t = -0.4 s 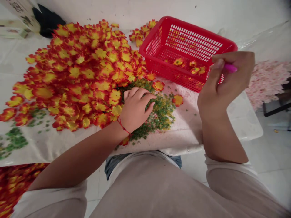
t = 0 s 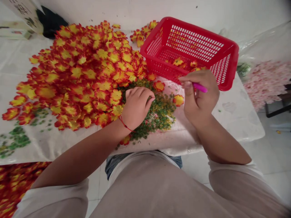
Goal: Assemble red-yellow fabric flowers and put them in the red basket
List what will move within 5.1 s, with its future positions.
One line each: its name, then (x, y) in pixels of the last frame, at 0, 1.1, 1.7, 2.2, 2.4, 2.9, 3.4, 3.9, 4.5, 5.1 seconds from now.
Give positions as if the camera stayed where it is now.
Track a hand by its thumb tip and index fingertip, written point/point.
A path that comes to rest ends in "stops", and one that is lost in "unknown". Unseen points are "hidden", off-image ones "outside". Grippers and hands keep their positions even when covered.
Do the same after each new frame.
pink-handled needle tool: (196, 87) (181, 107) (181, 107) (178, 102) (182, 99) (185, 100) (183, 101) (186, 101) (181, 106) (173, 108)
left hand: (152, 98)/(153, 99) (152, 100)/(150, 95) (153, 101)/(153, 98) (152, 99)/(148, 94) (142, 91)/(137, 84) (106, 65)/(95, 56) (134, 79)/(136, 71) (146, 95)/(145, 89) (142, 89)/(145, 90) (142, 92)/(147, 89)
right hand: (184, 84)/(178, 82) (167, 103)/(166, 94) (164, 103)/(163, 95) (163, 98)/(164, 97) (167, 93)/(169, 92) (169, 93)/(170, 92) (167, 94)/(169, 93) (170, 93)/(171, 92) (168, 100)/(167, 97) (160, 107)/(161, 104)

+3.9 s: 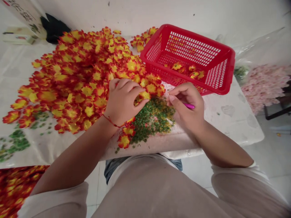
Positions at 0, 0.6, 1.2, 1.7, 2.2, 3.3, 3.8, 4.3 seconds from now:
pink-handled needle tool: (185, 105) (180, 110) (172, 112) (170, 111) (177, 108) (179, 114) (176, 114) (176, 114)
red-yellow fabric flower: hidden hidden (149, 97) (158, 105) (163, 105) (164, 110) (161, 110) (160, 110)
red-yellow fabric petal layer: hidden hidden hidden hidden hidden (150, 101) (150, 101) (156, 103)
left hand: (146, 99)/(145, 93) (142, 93)/(145, 94) (142, 96)/(147, 93) (151, 105)/(156, 106) (149, 103)/(154, 96) (147, 98)/(143, 90) (147, 100)/(145, 93) (149, 104)/(153, 102)
right hand: (169, 98)/(170, 96) (167, 104)/(167, 101) (160, 111)/(160, 108) (159, 110)/(157, 98) (171, 104)/(162, 97) (166, 112)/(163, 104) (163, 113)/(161, 104) (161, 114)/(162, 101)

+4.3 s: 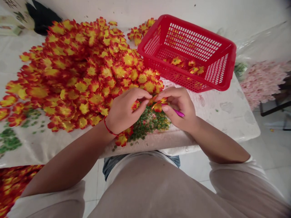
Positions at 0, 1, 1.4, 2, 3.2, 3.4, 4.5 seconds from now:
pink-handled needle tool: (175, 111) (183, 103) (184, 104) (182, 113) (178, 113) (180, 113) (171, 105)
red-yellow fabric flower: (158, 107) (168, 97) (169, 96) (166, 109) (163, 110) (163, 111) (158, 107)
left hand: (146, 100)/(151, 99) (150, 110)/(154, 109) (149, 111)/(150, 113) (149, 102)/(147, 96) (150, 104)/(146, 97) (152, 105)/(147, 98) (151, 105)/(152, 107)
right hand: (159, 111)/(160, 97) (174, 97)/(170, 86) (174, 97)/(173, 85) (170, 112)/(169, 101) (166, 112)/(162, 102) (167, 112)/(164, 103) (159, 104)/(168, 103)

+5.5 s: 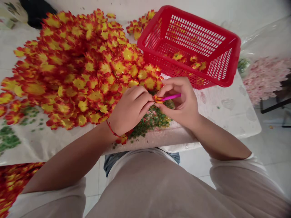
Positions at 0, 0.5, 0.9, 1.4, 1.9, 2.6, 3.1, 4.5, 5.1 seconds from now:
left hand: (151, 102)/(152, 103) (151, 100)/(152, 101) (149, 98)/(150, 101) (149, 98)/(150, 102) (150, 98)/(151, 101) (147, 94)/(149, 98) (148, 97)/(151, 100) (149, 98)/(151, 102) (149, 95)/(151, 96)
right hand: (153, 109)/(162, 84) (155, 103)/(161, 88) (155, 103)/(166, 91) (157, 103)/(169, 92) (158, 101)/(163, 87) (161, 97)/(162, 99) (160, 99)/(163, 100) (160, 102)/(161, 103) (158, 99)/(161, 96)

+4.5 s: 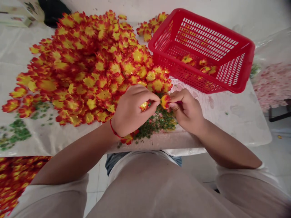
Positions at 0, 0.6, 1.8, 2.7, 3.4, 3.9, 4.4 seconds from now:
pink-handled needle tool: (176, 102) (178, 100) (216, 77) (196, 90) (192, 103) (183, 101) (192, 92)
left hand: (157, 100)/(159, 104) (158, 97)/(160, 97) (159, 106)/(158, 109) (161, 103)/(161, 105) (161, 96)/(154, 96) (164, 99)/(157, 99) (150, 98)/(155, 97)
right hand: (169, 105)/(170, 106) (167, 102)/(170, 98) (208, 76)/(198, 75) (185, 92)/(184, 89) (176, 104)/(180, 101) (167, 105)/(171, 102) (178, 93)/(182, 92)

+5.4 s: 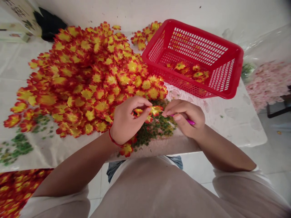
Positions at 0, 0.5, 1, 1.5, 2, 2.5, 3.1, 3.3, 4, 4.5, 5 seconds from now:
pink-handled needle tool: (183, 119) (181, 111) (184, 113) (187, 118) (184, 123) (182, 122) (180, 122) (181, 118) (189, 113) (185, 117) (186, 117)
red-yellow fabric flower: (156, 111) (169, 110) (175, 114) (174, 117) (171, 125) (168, 120) (165, 118) (169, 112) (180, 113) (175, 114) (176, 115)
red-yellow fabric petal layer: hidden hidden (148, 118) (150, 121) (151, 111) (154, 109) (166, 114) hidden hidden hidden hidden
left hand: (152, 108)/(151, 106) (146, 115)/(154, 106) (145, 113)/(151, 109) (150, 117)/(148, 118) (150, 107)/(150, 108) (149, 107)/(153, 106) (156, 116)/(161, 116) (155, 114)/(159, 106) (150, 108)/(153, 105) (150, 107)/(152, 108) (150, 105)/(151, 107)
right hand: (172, 118)/(166, 116) (179, 106)/(169, 104) (183, 108)/(174, 111) (180, 113)/(171, 116) (176, 124)/(168, 124) (172, 121)/(165, 120) (166, 119)/(160, 104) (177, 116)/(163, 106) (190, 106)/(181, 106) (180, 110)/(172, 112) (179, 111)/(171, 113)

